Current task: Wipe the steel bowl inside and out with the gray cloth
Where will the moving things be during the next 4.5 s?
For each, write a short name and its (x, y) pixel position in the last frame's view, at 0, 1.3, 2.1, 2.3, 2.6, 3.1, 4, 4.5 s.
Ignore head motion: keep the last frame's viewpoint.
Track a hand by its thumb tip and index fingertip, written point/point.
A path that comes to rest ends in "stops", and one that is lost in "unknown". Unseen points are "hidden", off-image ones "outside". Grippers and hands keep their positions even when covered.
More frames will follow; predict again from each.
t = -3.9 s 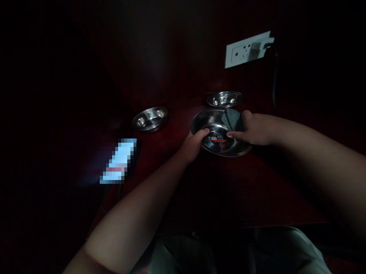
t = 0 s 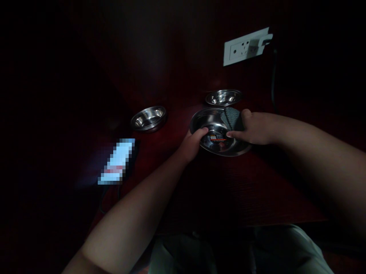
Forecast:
left hand: (208, 128)/(209, 124) (204, 130)/(207, 129) (202, 127)/(204, 124) (202, 123)/(202, 121) (207, 129)/(201, 121) (204, 133)/(202, 125) (202, 138)/(208, 135) (196, 121)/(210, 126)
right hand: (224, 134)/(237, 118) (230, 128)/(237, 119) (227, 121)/(225, 125) (226, 120)/(225, 124) (226, 119)/(224, 123) (226, 119)/(226, 124) (225, 122)/(224, 126) (223, 122)/(222, 126)

